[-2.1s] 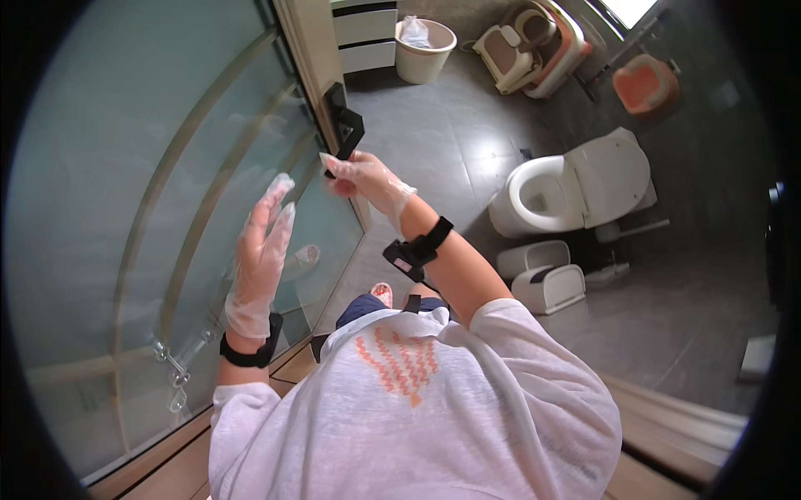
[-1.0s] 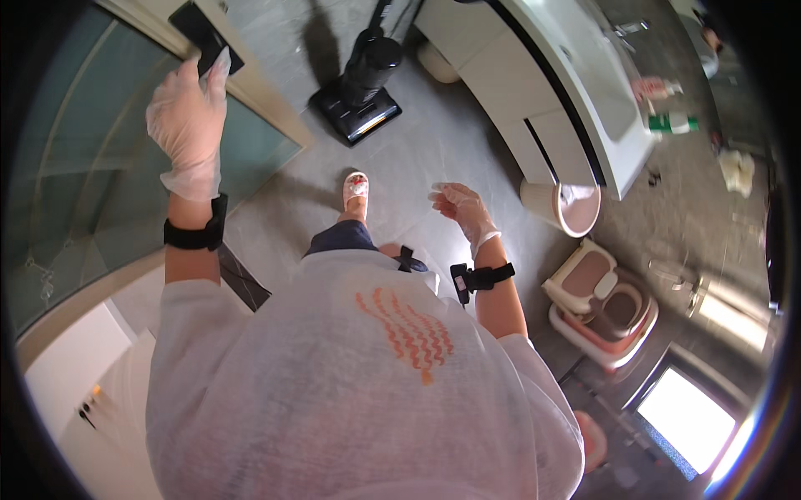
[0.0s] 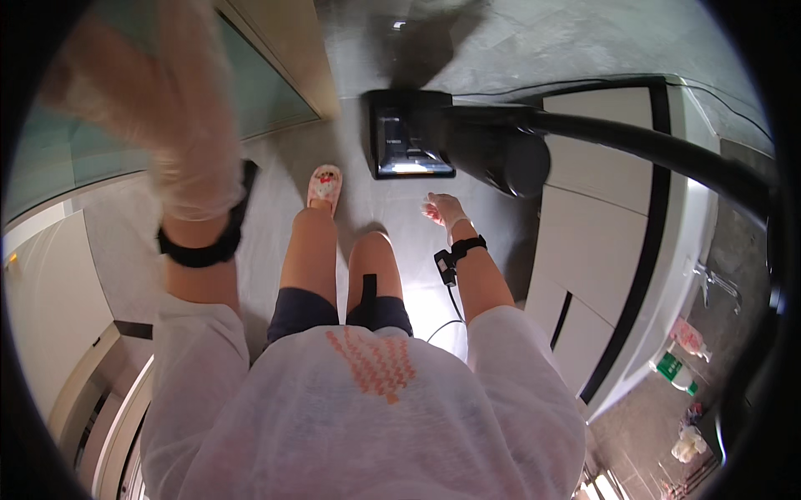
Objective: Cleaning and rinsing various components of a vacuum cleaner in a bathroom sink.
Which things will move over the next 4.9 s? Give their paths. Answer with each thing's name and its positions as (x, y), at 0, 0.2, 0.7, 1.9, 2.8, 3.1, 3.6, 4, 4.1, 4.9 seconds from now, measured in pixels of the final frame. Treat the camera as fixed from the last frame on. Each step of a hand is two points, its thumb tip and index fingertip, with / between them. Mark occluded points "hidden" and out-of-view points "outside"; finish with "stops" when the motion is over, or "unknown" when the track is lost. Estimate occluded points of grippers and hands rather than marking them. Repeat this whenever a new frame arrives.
flat U-shaped translucent water tank: (408, 147) (408, 147) (399, 144) (400, 137) (403, 138) (402, 139) (421, 178) (451, 266) (453, 272) (612, 375)
left hand: (205, 5)/(153, 0) (346, 71)/(342, 51) (339, 93)/(343, 86) (332, 87)/(335, 80) (336, 84)/(341, 76) (339, 84)/(345, 78) (343, 100)/(347, 98) (403, 243)/(387, 225) (414, 260)/(397, 233) (608, 411)/(610, 395)
right hand: (422, 189)/(421, 197) (423, 154)/(417, 165) (433, 130)/(422, 138) (412, 129)/(424, 140) (426, 135)/(420, 140) (428, 140)/(423, 144) (445, 168)/(433, 182) (472, 251)/(461, 268) (475, 258)/(465, 276) (562, 397)/(553, 401)

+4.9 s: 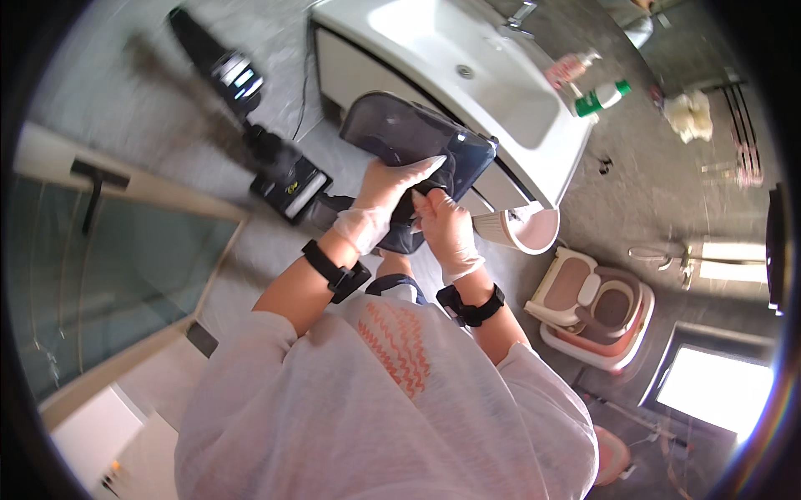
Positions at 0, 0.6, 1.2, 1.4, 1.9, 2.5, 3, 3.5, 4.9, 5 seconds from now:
flat U-shaped translucent water tank: (419, 147) (532, 83) (534, 61) (522, 54) (484, 34) (486, 46) (474, 42) (478, 42) (523, 58) (525, 59)
mirrored cabinet door: (707, 44) (707, 44) (707, 44) (678, 36) (715, 86) (716, 147) stops
small thin prying tool: hidden hidden hidden hidden hidden hidden hidden (653, 82) (554, 51) (553, 59)
left hand: (433, 161)/(431, 155) (531, 113)/(532, 92) (538, 80)/(539, 66) (524, 68)/(526, 48) (480, 30)/(483, 23) (478, 32)/(477, 26) (466, 29)/(467, 23) (471, 31)/(470, 22) (524, 36)/(515, 50) (526, 39)/(516, 52)
right hand: (413, 196)/(425, 207) (569, 87)/(577, 101) (603, 72)/(589, 75) (637, 63)/(622, 57) (660, 118)/(651, 118) (636, 98)/(641, 99) (644, 79)/(661, 90) (647, 78)/(655, 80) (555, 39)/(554, 43) (553, 49)/(556, 50)

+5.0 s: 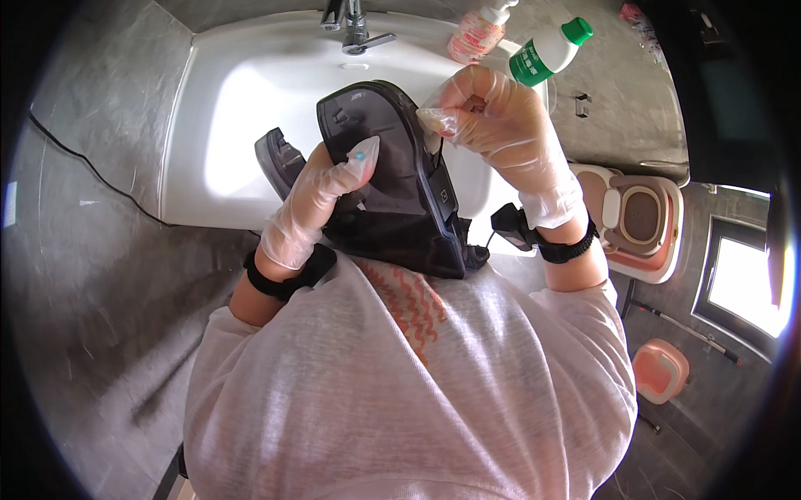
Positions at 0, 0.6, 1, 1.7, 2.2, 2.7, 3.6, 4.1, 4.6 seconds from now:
flat U-shaped translucent water tank: (390, 187) (399, 191) (401, 194) (397, 178) (357, 137) (331, 97) (339, 83) stops
small thin prying tool: (441, 146) (451, 168) (464, 204) (559, 189) hidden hidden hidden hidden hidden
left hand: (369, 154)/(373, 155) (388, 152)/(397, 148) (416, 182)/(414, 165) (389, 182)/(396, 146) (314, 133)/(326, 113) (272, 64)/(311, 61) (271, 52)/(301, 47) (271, 54)/(297, 48) (275, 53)/(304, 46)
right hand: (433, 115)/(439, 111) (440, 132)/(444, 131) (468, 166)/(460, 184) (601, 170)/(580, 160) outside (419, 47)/(416, 36) (374, 62)/(378, 67) stops

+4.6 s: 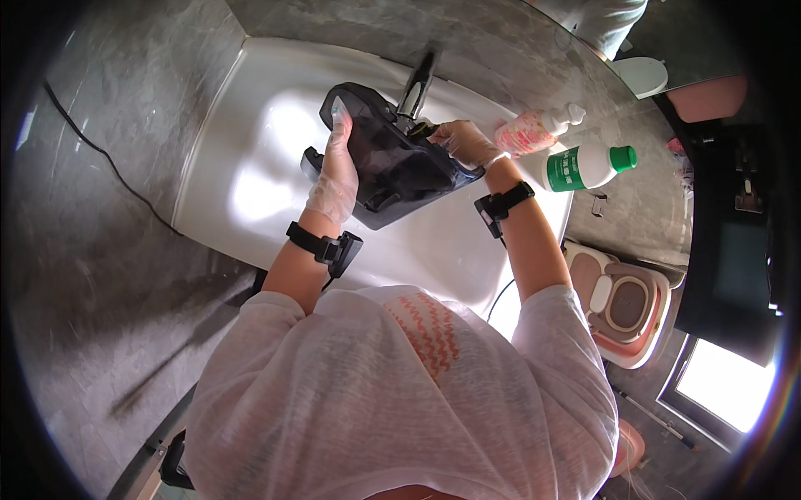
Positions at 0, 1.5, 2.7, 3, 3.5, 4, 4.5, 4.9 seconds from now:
flat U-shaped translucent water tank: (390, 160) (391, 166) (391, 167) (390, 166) (391, 167) (393, 168) (395, 168) (393, 176)
left hand: (334, 105)/(363, 100) (337, 112)/(370, 109) (335, 117)/(360, 113) (334, 115)/(359, 111) (336, 116)/(359, 113) (336, 114)/(367, 110) (334, 112)/(368, 109) (337, 122)/(369, 120)
right hand: (428, 134)/(428, 137) (429, 140)/(422, 128) (428, 137)/(422, 129) (428, 137)/(420, 126) (428, 138)/(421, 126) (429, 139)/(423, 132) (434, 135)/(427, 126) (448, 125)/(446, 111)

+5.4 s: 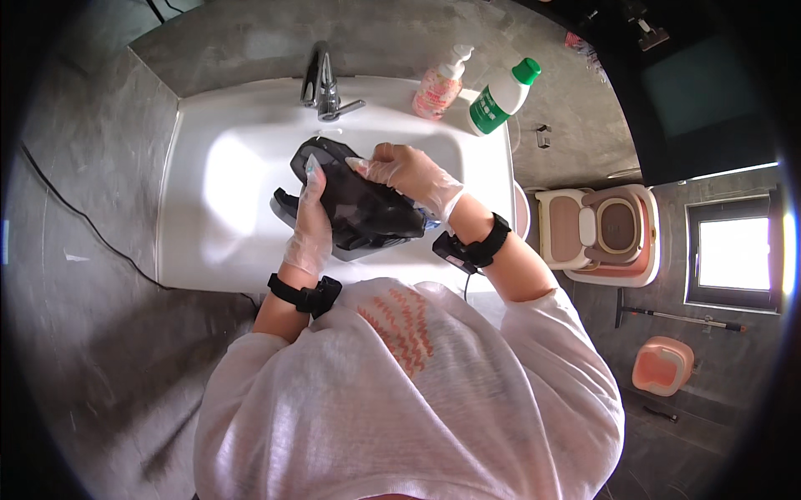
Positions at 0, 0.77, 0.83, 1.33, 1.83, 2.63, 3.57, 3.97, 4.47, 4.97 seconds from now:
flat U-shaped translucent water tank: (360, 206) (358, 246) (351, 269) (326, 418) (338, 362) (298, 338) (298, 339) (294, 343) (295, 365) (295, 365)
left hand: (313, 160)/(353, 158) (307, 229)/(316, 198) (312, 250)/(319, 224) (327, 407)/(323, 383) (320, 435)/(320, 426) (286, 404)/(286, 396) (268, 410)/(267, 401) (264, 404)/(263, 395) (283, 374)/(251, 382) (282, 369)/(242, 380)
right hand: (355, 162)/(374, 169) (381, 268)/(385, 256) (380, 278)/(386, 273) (365, 372)/(377, 376) (342, 341)/(350, 343) (295, 313)/(301, 318) (300, 320)/(301, 319) (299, 323)/(300, 321) (285, 351)/(276, 335) (286, 358)/(281, 335)

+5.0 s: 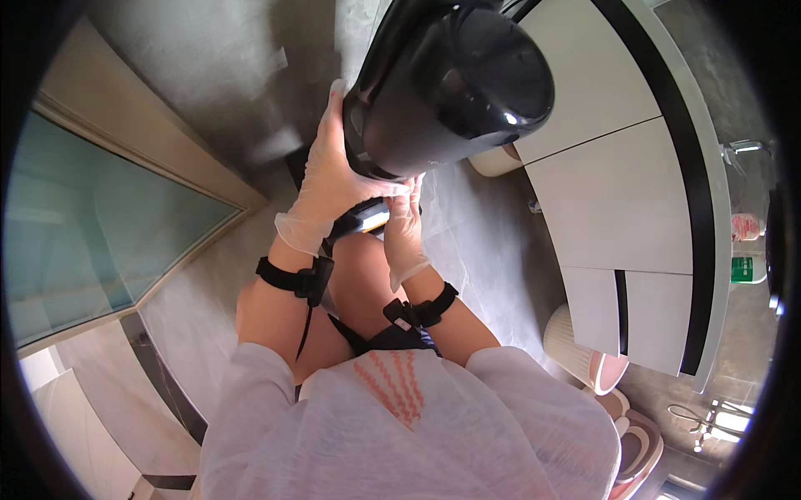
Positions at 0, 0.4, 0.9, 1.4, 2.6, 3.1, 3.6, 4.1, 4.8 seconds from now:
tall black dirty-water tank with filter: (382, 171) (370, 177) (384, 171) (393, 191) (459, 246) hidden hidden hidden hidden
left hand: (404, 179)/(335, 82) (390, 185)/(327, 94) (410, 176)/(348, 79) (410, 202)/(339, 103) (445, 268)/(432, 201) (638, 499)/(755, 339) unknown
right hand: (403, 186)/(421, 164) (396, 196)/(409, 166) (397, 177)/(422, 161) (405, 195)/(412, 172) (496, 271)/(484, 246) unknown

